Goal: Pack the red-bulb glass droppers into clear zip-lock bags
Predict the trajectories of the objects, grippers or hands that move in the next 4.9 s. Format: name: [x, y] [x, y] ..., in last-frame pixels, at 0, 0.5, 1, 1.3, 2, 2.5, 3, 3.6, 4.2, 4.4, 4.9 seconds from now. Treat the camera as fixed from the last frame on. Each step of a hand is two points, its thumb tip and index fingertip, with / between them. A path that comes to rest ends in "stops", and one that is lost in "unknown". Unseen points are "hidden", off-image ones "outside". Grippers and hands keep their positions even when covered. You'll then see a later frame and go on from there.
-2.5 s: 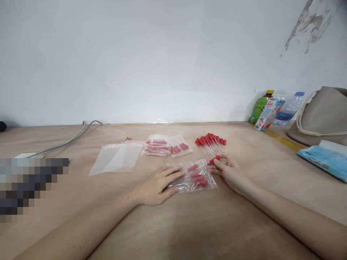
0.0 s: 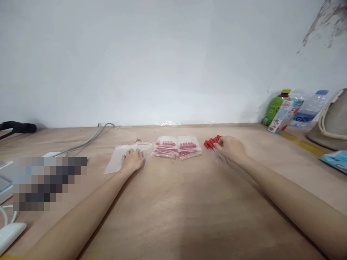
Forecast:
clear zip-lock bag: [140, 154] [146, 143] [183, 179] [184, 179] [186, 179] [185, 177] [188, 176] [189, 177] [192, 176] stops
red-bulb glass dropper: [216, 149] [216, 148] [220, 145] [223, 143] [211, 162] [199, 176] [198, 180] [195, 181] [193, 185] stops
left hand: [142, 153]/[139, 151] [145, 140]/[147, 133] [187, 190]/[194, 179] [187, 191]/[196, 178] [186, 190]/[197, 174] [185, 188]/[194, 168] [184, 190]/[192, 179] [185, 191]/[193, 178] [184, 190]/[192, 179] stops

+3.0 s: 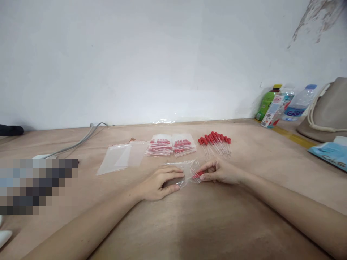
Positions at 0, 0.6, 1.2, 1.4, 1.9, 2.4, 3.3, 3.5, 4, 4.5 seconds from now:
red-bulb glass dropper: [193, 177] [190, 179] [188, 182] stops
red-bulb glass dropper: hidden hidden hidden hidden [214, 141] [215, 156] [192, 174] [188, 178] stops
left hand: [179, 188]/[187, 176] [180, 188]/[188, 175] [179, 188]/[187, 177] [178, 186]/[187, 177] [178, 187]/[186, 177] [178, 187]/[187, 174] [179, 189]/[187, 169] [179, 188]/[187, 171] [179, 185]/[188, 174] [180, 189]/[188, 174]
right hand: [201, 179]/[197, 177] [196, 177]/[199, 181] [203, 165]/[205, 163] [209, 148]/[211, 150] [212, 144]/[213, 136] [214, 155]/[220, 146] [198, 176]/[201, 175] [200, 172]/[199, 176] [206, 146]/[207, 142] unknown

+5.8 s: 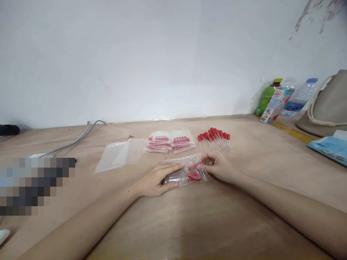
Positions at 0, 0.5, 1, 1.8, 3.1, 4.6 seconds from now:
red-bulb glass dropper: hidden [206, 144] [206, 138] [203, 157] [184, 166] [184, 166]
red-bulb glass dropper: hidden hidden [200, 144] [200, 144] [200, 144] [204, 157]
right hand: [197, 168]/[199, 167] [206, 143]/[206, 142] [203, 139]/[207, 130] [209, 152]/[212, 152] [198, 163]/[198, 167] [208, 153]/[212, 150]

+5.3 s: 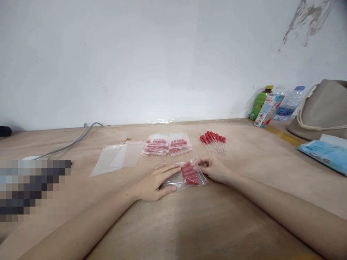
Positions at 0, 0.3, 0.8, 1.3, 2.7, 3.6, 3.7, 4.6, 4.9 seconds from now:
clear zip-lock bag: [184, 175] [184, 174] [201, 152] [176, 141] stops
clear zip-lock bag: [129, 154] [129, 154] [129, 154] [130, 154] [182, 177] [183, 180] [184, 179] [184, 178] [187, 175]
red-bulb glass dropper: hidden hidden hidden hidden [211, 141] [208, 156] [206, 158] [192, 172] [191, 173]
right hand: [192, 169]/[195, 169] [194, 160]/[195, 163] [208, 141]/[203, 143] [179, 142]/[180, 147] [209, 141]/[212, 141] [206, 152]/[213, 151] [206, 153]/[209, 154] [197, 173]/[195, 172] [199, 176]/[197, 172]

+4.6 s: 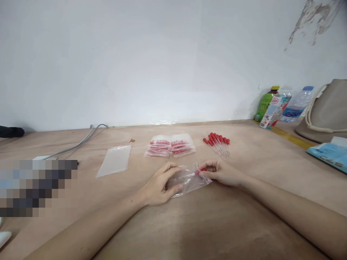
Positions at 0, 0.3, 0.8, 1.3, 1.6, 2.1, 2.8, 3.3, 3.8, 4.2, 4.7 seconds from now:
red-bulb glass dropper: [195, 173] [194, 175] [192, 182] stops
red-bulb glass dropper: [210, 145] [210, 145] [210, 145] [207, 143] [214, 149] [205, 165] [192, 180] stops
red-bulb glass dropper: hidden hidden hidden hidden hidden hidden hidden [213, 145] [215, 143] [207, 162] [194, 174]
left hand: [180, 187]/[186, 169] [180, 191]/[185, 173] [180, 191]/[181, 178] [180, 191]/[173, 185] [179, 191]/[182, 176] [179, 191]/[183, 171] [180, 192]/[185, 174] [180, 192]/[185, 179] [180, 192]/[186, 177] [180, 191]/[185, 169] [180, 191]/[185, 168]
right hand: [201, 175]/[199, 174] [203, 178]/[201, 174] [211, 151]/[211, 151] [209, 143]/[212, 146] [211, 149]/[216, 139] [208, 160]/[210, 158] [207, 169]/[204, 168] [210, 141]/[214, 144] [212, 144]/[216, 139] [209, 155]/[212, 153] [204, 172]/[204, 164]

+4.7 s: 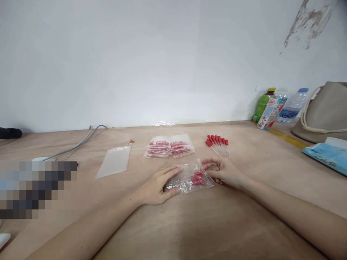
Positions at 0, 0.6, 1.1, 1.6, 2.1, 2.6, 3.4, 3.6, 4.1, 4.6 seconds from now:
red-bulb glass dropper: hidden [213, 148] [211, 147] [217, 154] [202, 164] [193, 171] [188, 173] stops
red-bulb glass dropper: hidden hidden hidden hidden hidden hidden [213, 146] [212, 143] [218, 154] [212, 159]
right hand: [203, 173]/[203, 164] [210, 156]/[211, 157] [209, 145]/[211, 148] [212, 152]/[221, 144] [209, 164]/[210, 159] [201, 169]/[201, 169] [209, 141]/[214, 144] [209, 139]/[215, 144] [212, 153]/[223, 142] [212, 154]/[218, 152]

